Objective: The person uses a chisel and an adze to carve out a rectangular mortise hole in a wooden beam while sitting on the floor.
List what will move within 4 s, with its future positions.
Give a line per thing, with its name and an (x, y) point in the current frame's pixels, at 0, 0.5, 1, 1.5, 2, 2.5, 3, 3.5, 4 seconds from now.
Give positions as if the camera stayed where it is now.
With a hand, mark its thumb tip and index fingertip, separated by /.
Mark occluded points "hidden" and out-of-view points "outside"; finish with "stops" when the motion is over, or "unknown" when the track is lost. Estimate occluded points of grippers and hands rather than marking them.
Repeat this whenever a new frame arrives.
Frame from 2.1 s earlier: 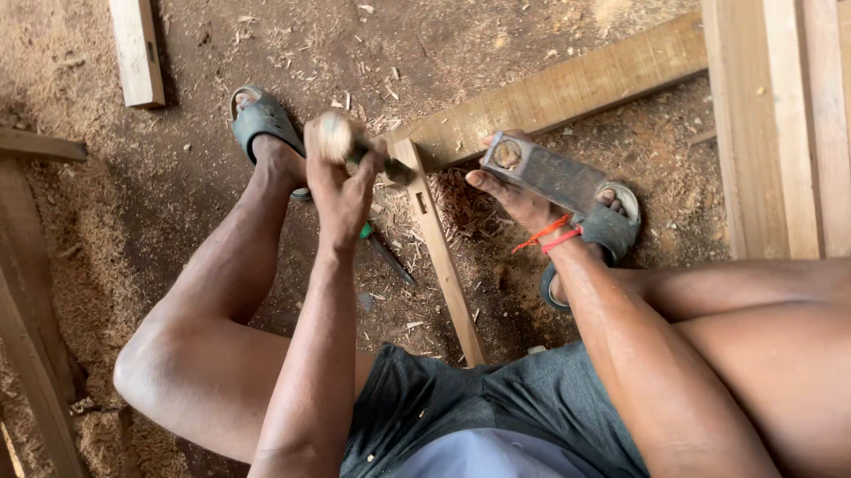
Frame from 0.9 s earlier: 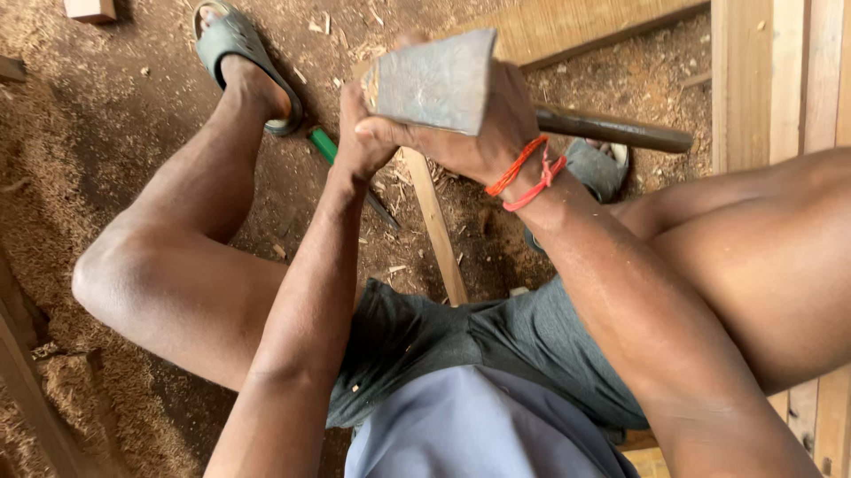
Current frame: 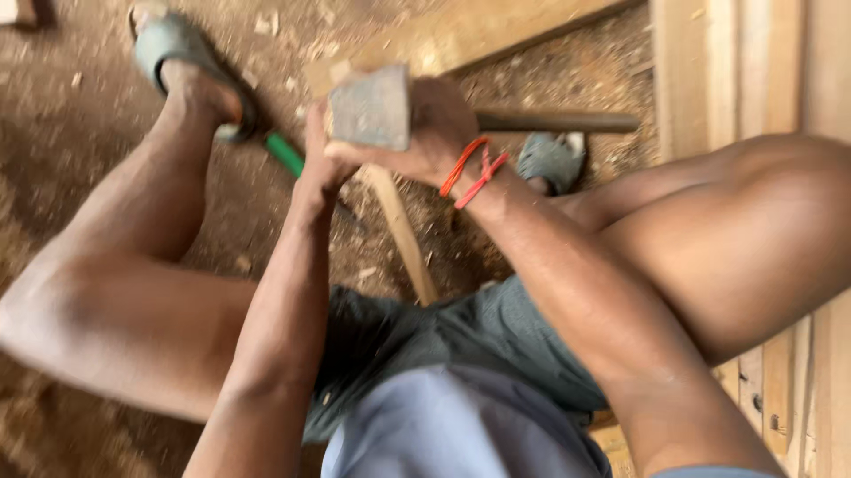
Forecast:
adze with steel head and wooden handle: (375, 110) (367, 95) (382, 141) (382, 132) (369, 123) (504, 19) (476, 24) (387, 76) (389, 79)
chisel with dark green handle: hidden hidden hidden hidden hidden (317, 92) (339, 86) hidden hidden
left hand: (364, 124)/(331, 88) (335, 118)/(338, 106) (349, 126)/(352, 123) (352, 124)/(350, 119) (365, 126)/(365, 109) (358, 82)/(343, 86) (374, 82)/(362, 79) (378, 118)/(372, 102) (386, 133)/(376, 126)
right hand: (327, 156)/(338, 95) (321, 167)/(332, 115) (336, 187)/(335, 94) (335, 183)/(336, 99) (339, 167)/(344, 112) (376, 64)/outside (371, 97)/(400, 17) (299, 111)/(313, 52) (310, 134)/(319, 78)

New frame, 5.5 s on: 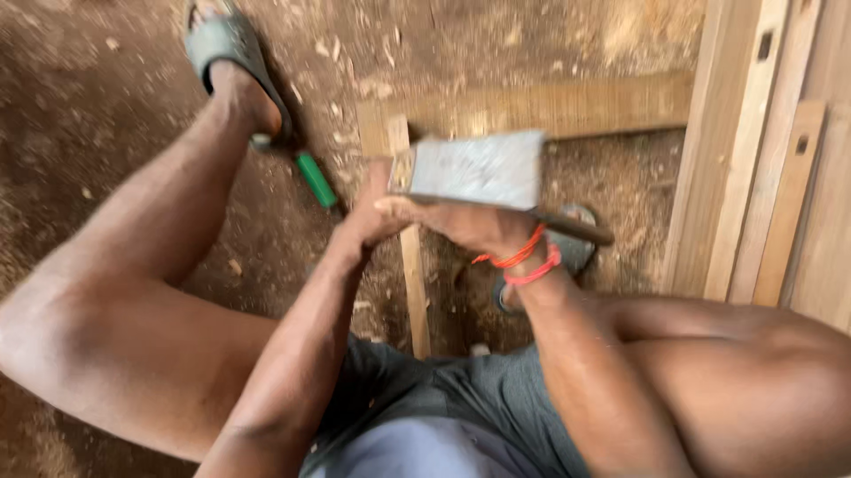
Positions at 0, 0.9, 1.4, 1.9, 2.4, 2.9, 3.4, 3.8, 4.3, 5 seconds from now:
adze with steel head and wooden handle: (476, 170) (507, 155) (473, 165) (555, 169) (567, 174) (570, 181) (522, 218) (453, 157) (416, 182) (441, 191)
left hand: (440, 192)/(436, 177) (438, 187)/(434, 169) (433, 191)/(422, 165) (431, 164)/(419, 154) (428, 148)/(398, 137) (435, 151)/(414, 139) (432, 163)/(421, 143) (447, 155)/(434, 110) (452, 146)/(451, 118) (455, 143)/(443, 99)
right hand: (390, 205)/(395, 162) (397, 212)/(416, 170) (392, 213)/(411, 178) (474, 173)/(491, 113) (494, 159)/(519, 117) (451, 184)/(491, 106) (378, 247)/(407, 135) (364, 215)/(394, 151) (344, 242)/(382, 188) (359, 237)/(394, 181)

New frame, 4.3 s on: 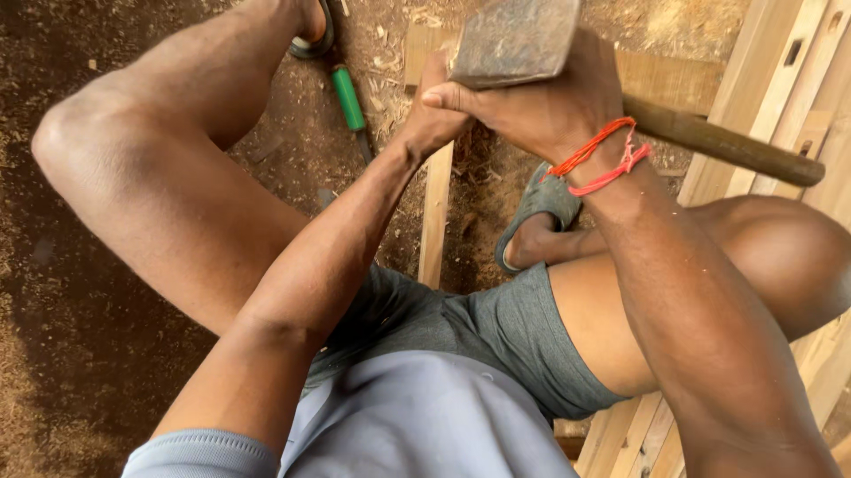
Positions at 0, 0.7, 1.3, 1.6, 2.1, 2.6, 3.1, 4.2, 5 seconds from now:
adze with steel head and wooden handle: (521, 42) (539, 59) (608, 40) (627, 26) (675, 66) (658, 18) outside (539, 6) (553, 7)
left hand: (496, 84)/(498, 60) (500, 82)/(494, 39) (506, 62)/(514, 55) (505, 57)/(509, 60) (515, 51)/(502, 32) (514, 45)/(502, 33) (507, 67)/(513, 32) (484, 103)/(486, 86) (496, 76)/(500, 76)
right hand: (434, 99)/(479, 53) (448, 97)/(490, 49) (474, 77)/(488, 58) (466, 82)/(479, 55) (506, 88)/outside (503, 71)/outside (453, 35)/(487, 4) (440, 93)/(460, 55) (448, 62)/(482, 33)

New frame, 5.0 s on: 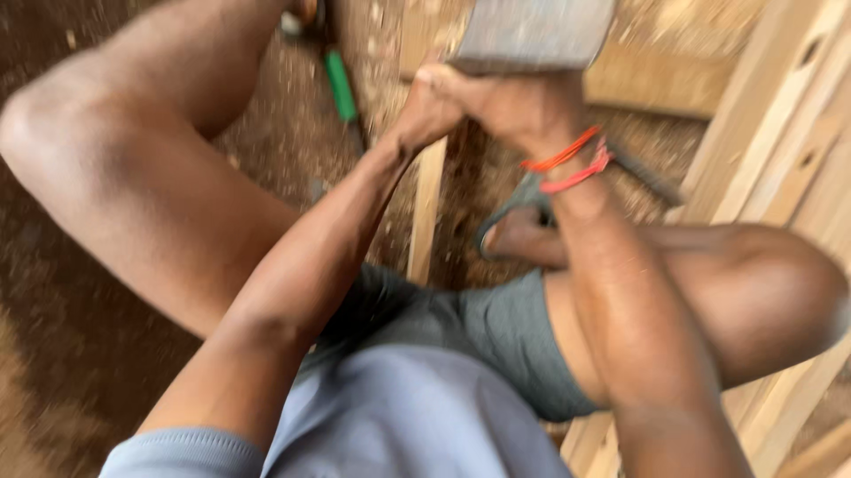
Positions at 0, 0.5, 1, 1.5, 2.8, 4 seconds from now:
adze with steel head and wooden handle: (535, 36) (533, 39) (544, 42) (529, 86) (525, 102) (711, 124)
left hand: (479, 93)/(484, 93) (474, 90)/(477, 91) (463, 71)/(469, 69) (473, 118)/(476, 80) (488, 89)/(483, 44) outside
right hand: (429, 85)/(464, 56) (428, 86)/(464, 65) (435, 104)/(467, 75) (436, 118)/(451, 93) (454, 115)/(482, 92) (576, 112)/(596, 94)

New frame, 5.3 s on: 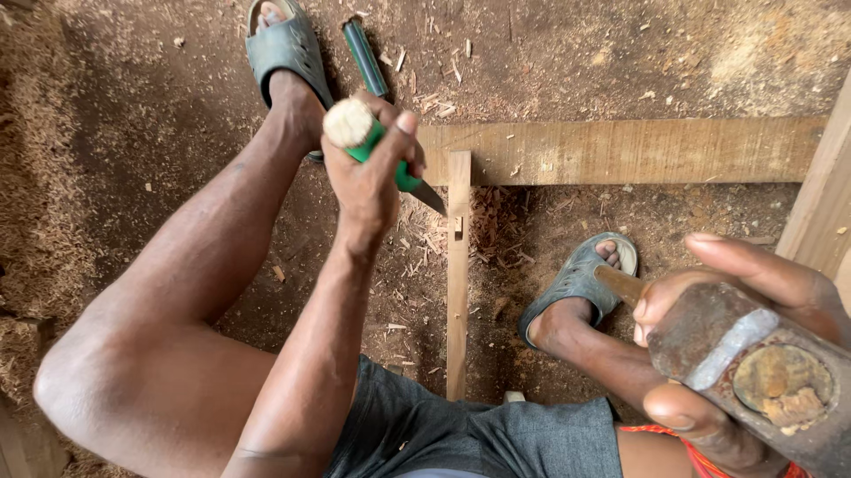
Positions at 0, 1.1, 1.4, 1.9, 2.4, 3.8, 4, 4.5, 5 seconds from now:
adze with steel head and wooden handle: (765, 378) (734, 359) (695, 357) (516, 295) (520, 301) (546, 314) (535, 338) (512, 310) (554, 313)
chisel with bright green handle: (388, 159) (434, 211) (479, 243) hidden hidden hidden hidden hidden (455, 201)
left hand: (407, 120)/(402, 128) (487, 217)/(462, 220) (516, 263)/(499, 248) (495, 271)/(483, 228) (486, 252)/(484, 237) (497, 302)/(498, 259) (495, 291)/(492, 252) (489, 264)/(474, 248) (489, 225)/(482, 211)
right hand: (647, 392)/(714, 234) (621, 375)/(671, 248) (541, 388)/(598, 205) (430, 325)/(469, 221) (430, 320)/(458, 270) (434, 312)/(451, 231) (431, 311)/(451, 240) (440, 296)/(450, 262) (435, 315)/(440, 290)

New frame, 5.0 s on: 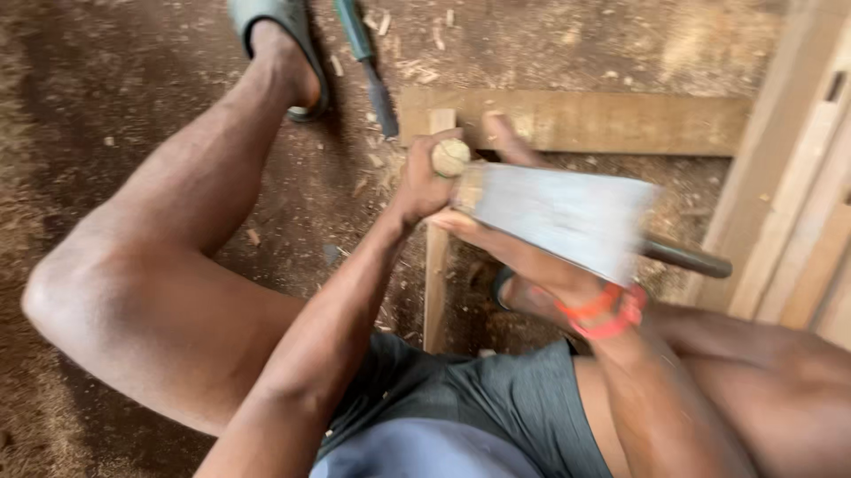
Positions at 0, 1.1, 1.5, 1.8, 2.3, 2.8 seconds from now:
adze with steel head and wooden handle: (558, 216) (589, 224) (691, 247) (713, 288) (683, 327) (551, 277)
left hand: (480, 182)/(473, 170) (489, 181)/(479, 160) (495, 171)/(481, 150) (499, 166)/(477, 157) (493, 191)/(487, 168) (485, 191)/(479, 150)
right hand: (445, 234)/(456, 197) (490, 198)/(478, 179) (518, 250)/(606, 111) (530, 291)/(609, 141) (490, 326)/(530, 260) (457, 287)/(499, 212)

